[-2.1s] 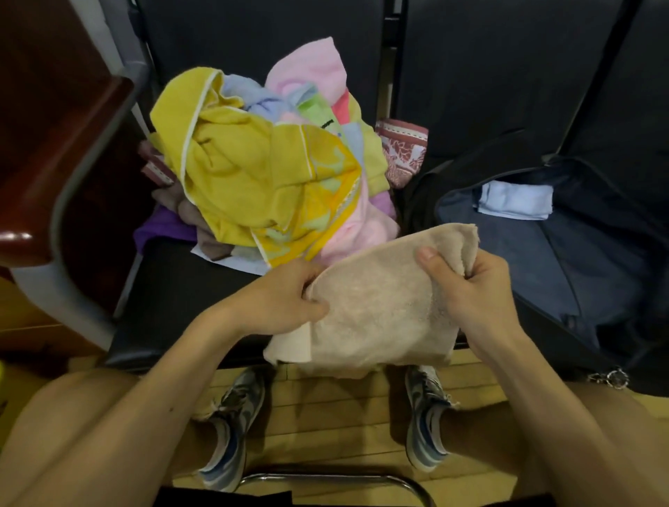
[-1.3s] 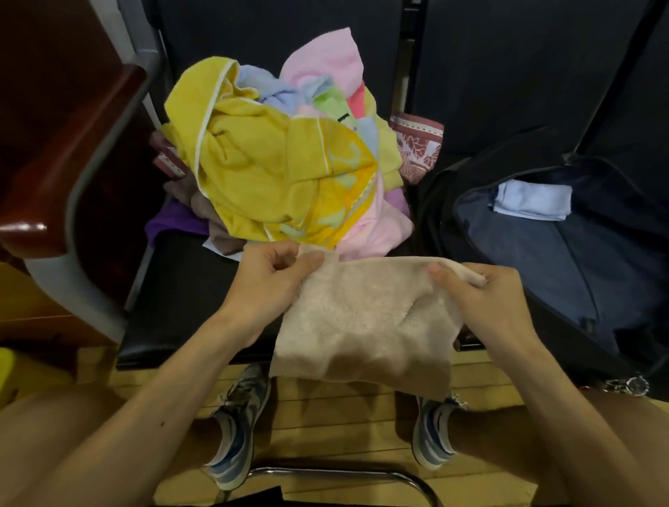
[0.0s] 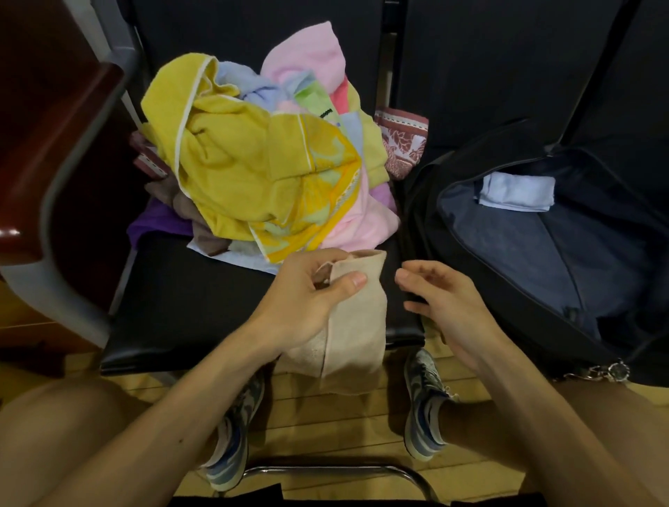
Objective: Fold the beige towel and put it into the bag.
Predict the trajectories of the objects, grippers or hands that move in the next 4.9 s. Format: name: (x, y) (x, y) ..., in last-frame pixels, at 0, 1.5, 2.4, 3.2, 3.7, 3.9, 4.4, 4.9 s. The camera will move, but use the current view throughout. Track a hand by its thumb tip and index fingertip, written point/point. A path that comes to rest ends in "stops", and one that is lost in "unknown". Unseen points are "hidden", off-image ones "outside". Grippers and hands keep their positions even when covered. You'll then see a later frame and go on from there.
beige towel: (350, 322) (353, 304) (367, 316) (352, 311) (376, 313) (376, 300) (359, 297) (395, 299)
left hand: (363, 275)/(366, 280) (276, 204)/(325, 226) (342, 313)/(353, 266) (314, 263)/(318, 268) (336, 254)/(344, 218) (326, 242)/(347, 234) (344, 278)/(350, 267) (363, 299)/(378, 265)
right hand: (393, 274)/(394, 266) (375, 271)/(349, 252) (394, 320)/(379, 275) (414, 262)/(391, 241) (403, 303)/(390, 273) (404, 293)/(391, 264) (382, 272)/(378, 256) (428, 309)/(417, 263)

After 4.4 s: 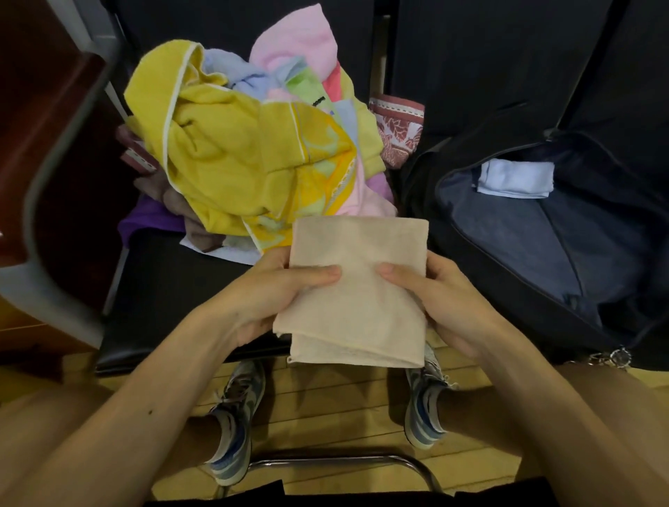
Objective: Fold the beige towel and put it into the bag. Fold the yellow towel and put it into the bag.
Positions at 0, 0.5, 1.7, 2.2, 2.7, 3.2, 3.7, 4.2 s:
beige towel: (358, 291) (393, 292) (358, 269) (414, 251) (532, 190) (516, 176) (516, 189) (516, 189)
left hand: (341, 272)/(347, 261) (361, 293)/(376, 257) (324, 249)/(306, 222) (388, 244)/(376, 234) (508, 200)/(511, 174) (488, 190)/(497, 161) (503, 195)/(511, 192) (299, 231)/(301, 227)
right hand: (380, 265)/(376, 249) (429, 302)/(416, 254) (383, 266)/(409, 240) (439, 260)/(468, 257) (553, 197)/(570, 184) (539, 178)/(552, 173) (543, 194)/(552, 188) (338, 240)/(341, 231)

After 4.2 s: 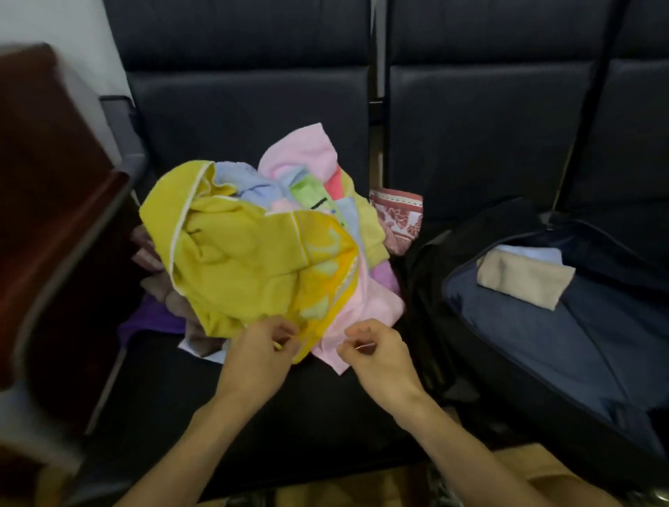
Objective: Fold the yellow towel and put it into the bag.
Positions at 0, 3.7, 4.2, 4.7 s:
yellow towel with white trim: (249, 259) (409, 414) (329, 396) (342, 401)
left hand: (299, 338)/(301, 334) (340, 417)/(364, 398) (310, 390)/(312, 352) (242, 381)/(256, 344)
right hand: (340, 347)/(343, 336) (428, 364)/(416, 387) (386, 400)/(391, 393) (438, 386)/(436, 410)

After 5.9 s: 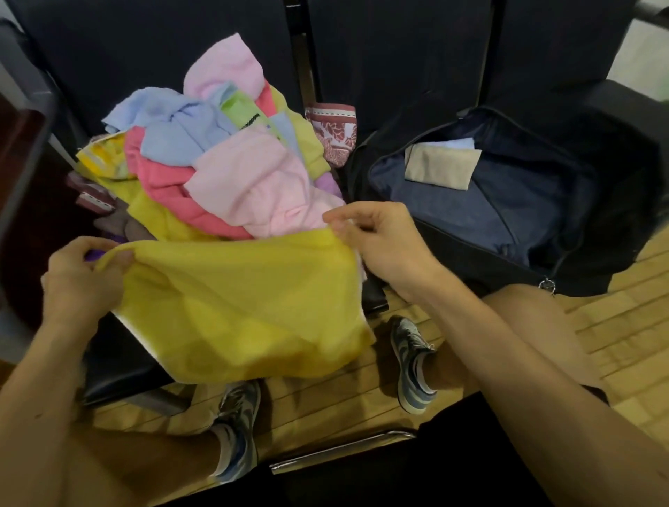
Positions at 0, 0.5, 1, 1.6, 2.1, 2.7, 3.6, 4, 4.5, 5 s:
yellow towel with white trim: (246, 305) (266, 291) (275, 300) (275, 253) (292, 274) (293, 300) (283, 295) (295, 254) (292, 260) (248, 279)
left hand: (121, 255)/(108, 253) (148, 255)/(149, 235) (151, 249)/(148, 243) (79, 190)/(93, 199) (164, 201)/(167, 209) (283, 219)/(281, 217) (279, 237)/(283, 236) (194, 193)/(212, 178) (206, 185)/(216, 178) (192, 184)/(205, 185)
right hand: (335, 224)/(325, 217) (385, 224)/(383, 218) (370, 241)/(366, 221) (419, 167)/(409, 168) (390, 184)/(384, 184) (291, 219)/(303, 236) (313, 266)/(319, 216) (321, 219)/(313, 168) (335, 218)/(322, 189) (292, 313)/(262, 282)

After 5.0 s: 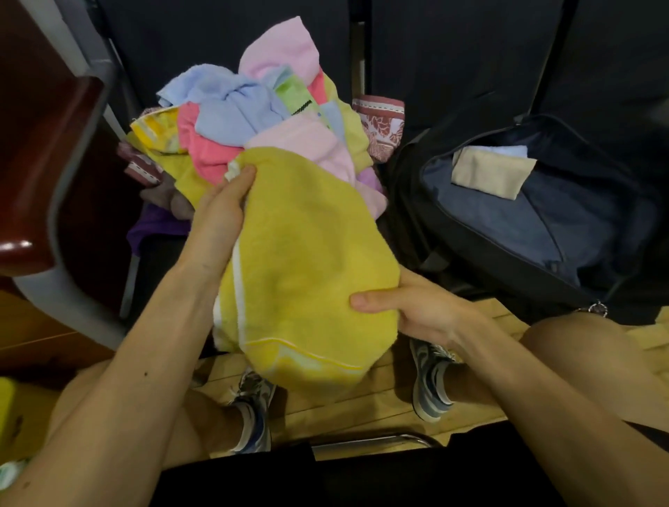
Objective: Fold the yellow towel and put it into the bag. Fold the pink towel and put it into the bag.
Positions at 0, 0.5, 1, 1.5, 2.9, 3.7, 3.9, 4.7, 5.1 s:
yellow towel with white trim: (305, 267) (370, 284) (369, 307) (376, 265) (335, 257) (509, 212) (494, 212) (502, 197) (502, 197)
left hand: (257, 165)/(269, 167) (304, 213)/(341, 224) (331, 264)/(337, 257) (322, 236)/(332, 238) (272, 188)/(298, 193) (499, 191)/(481, 169) (480, 203)/(458, 178) (480, 180)/(478, 173) (328, 195)/(335, 190)
right hand: (355, 306)/(322, 272) (425, 188)/(369, 197) (387, 277)/(377, 272) (418, 235)/(406, 230) (364, 239)/(368, 218) (529, 198)/(549, 175) (507, 205)/(521, 183) (507, 183)/(515, 173) (383, 192)/(384, 187)

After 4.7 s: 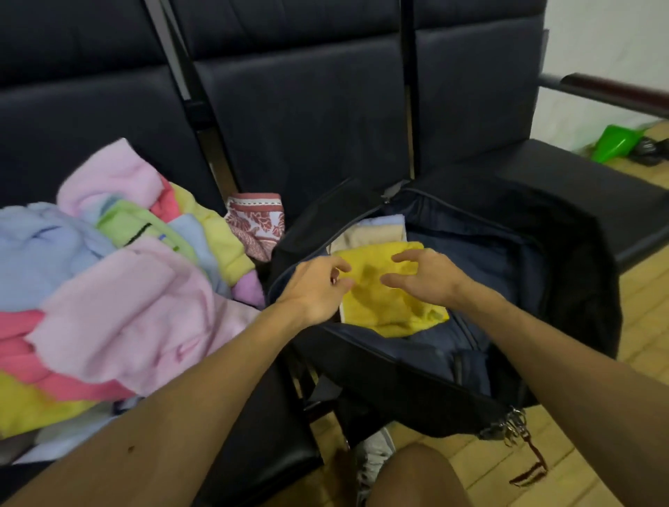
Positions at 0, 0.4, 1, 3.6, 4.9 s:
light pink towel: (141, 319) (141, 319) (148, 319) outside (154, 476)
left hand: (350, 278)/(349, 268) (121, 375)/(125, 369) (41, 335)/(36, 343) outside outside
right hand: (380, 276)/(392, 256) (199, 352)/(205, 341) (130, 370)/(138, 348) (162, 390)/(133, 434) (218, 346)/(238, 346)

